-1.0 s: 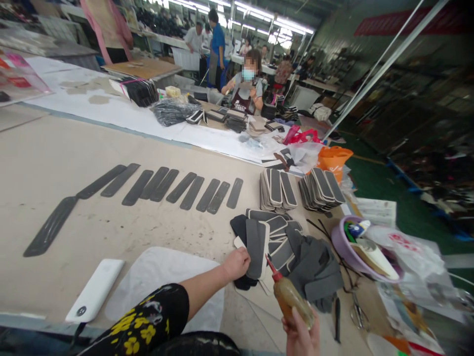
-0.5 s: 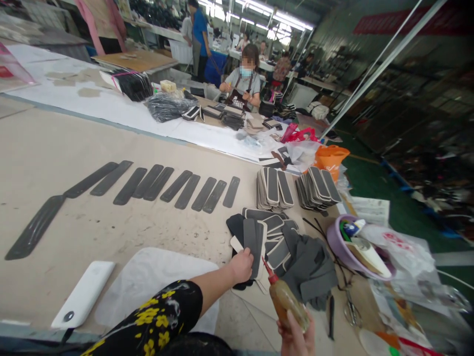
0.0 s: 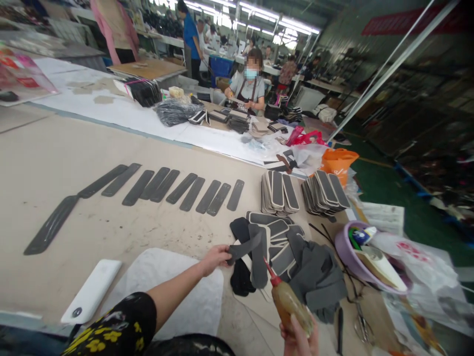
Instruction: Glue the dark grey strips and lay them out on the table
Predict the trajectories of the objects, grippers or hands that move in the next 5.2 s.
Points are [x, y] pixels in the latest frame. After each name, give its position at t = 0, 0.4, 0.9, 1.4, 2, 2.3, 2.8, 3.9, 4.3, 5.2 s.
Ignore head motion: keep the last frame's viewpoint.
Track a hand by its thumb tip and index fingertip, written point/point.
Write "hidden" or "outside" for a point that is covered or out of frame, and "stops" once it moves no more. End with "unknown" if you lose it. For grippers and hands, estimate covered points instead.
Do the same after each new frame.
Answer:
glue bottle with red nozzle: [290, 306] [253, 279] [210, 258] [191, 255] [211, 259] [232, 263] [200, 264] [191, 263] [217, 267] [235, 272]
dark grey strip: [246, 248] [202, 246] stops
left hand: [231, 257]/[232, 254] [179, 239]/[182, 244] [169, 250]/[174, 246] [171, 257]/[179, 251] stops
right hand: [294, 316]/[303, 308] [255, 287]/[265, 277] [207, 265]/[222, 254] [192, 262]/[198, 251] [210, 265]/[218, 256] [228, 269]/[240, 262] [200, 271]/[208, 260] [193, 271]/[198, 258] [216, 274]/[225, 263] [232, 276]/[245, 269]

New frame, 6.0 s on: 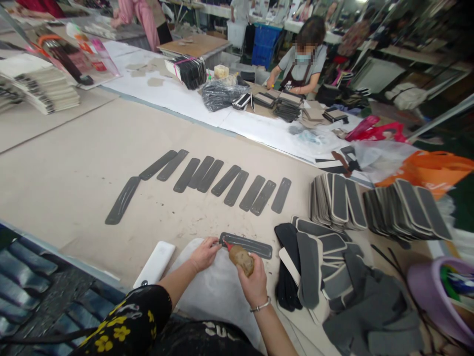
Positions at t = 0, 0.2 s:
glue bottle with red nozzle: [241, 259] [250, 265]
right hand: [241, 265]/[249, 254] [248, 271]/[258, 260]

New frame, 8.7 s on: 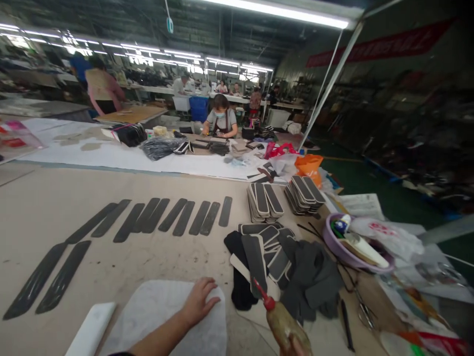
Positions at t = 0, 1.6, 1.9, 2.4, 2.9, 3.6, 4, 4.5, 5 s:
glue bottle with red nozzle: hidden hidden [190, 279] [172, 280] [193, 274] [204, 274] [186, 282] [189, 284] [177, 286]
dark grey strip: [254, 264] [182, 267] stops
left hand: [217, 299]/[217, 289] [151, 280]/[153, 278] [151, 291]/[160, 281] stops

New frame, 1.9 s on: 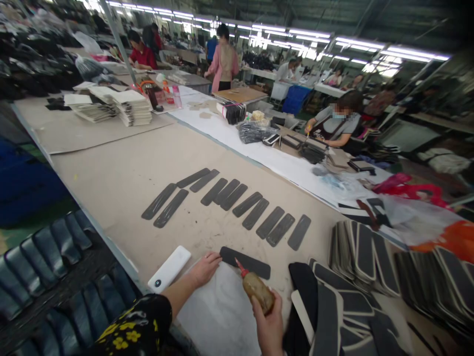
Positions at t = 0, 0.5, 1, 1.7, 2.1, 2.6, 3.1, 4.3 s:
glue bottle with red nozzle: [257, 290] [239, 274] [258, 283] [269, 293] [250, 286] [253, 291] [242, 284] [278, 306]
right hand: [256, 298]/[269, 290] [239, 281]/[248, 273] [258, 290]/[266, 283] [267, 301]/[279, 297] [251, 294]/[260, 286] [252, 299]/[263, 292] [243, 292]/[251, 282] [276, 311]/[289, 308]

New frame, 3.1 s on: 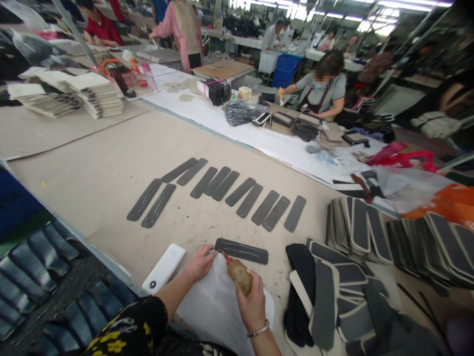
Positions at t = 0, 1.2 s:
glue bottle with red nozzle: [239, 275] [277, 291]
right hand: [240, 282]/[248, 272] [275, 296]/[288, 291]

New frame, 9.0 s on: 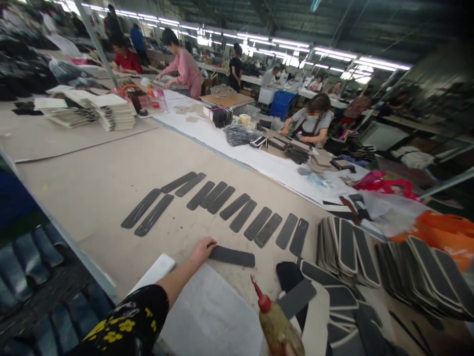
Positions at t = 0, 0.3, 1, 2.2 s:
glue bottle with red nozzle: hidden hidden [221, 268] [229, 278]
left hand: [215, 245]/[218, 245] [204, 255]/[209, 252] [201, 260]/[209, 260] [203, 259]/[207, 260]

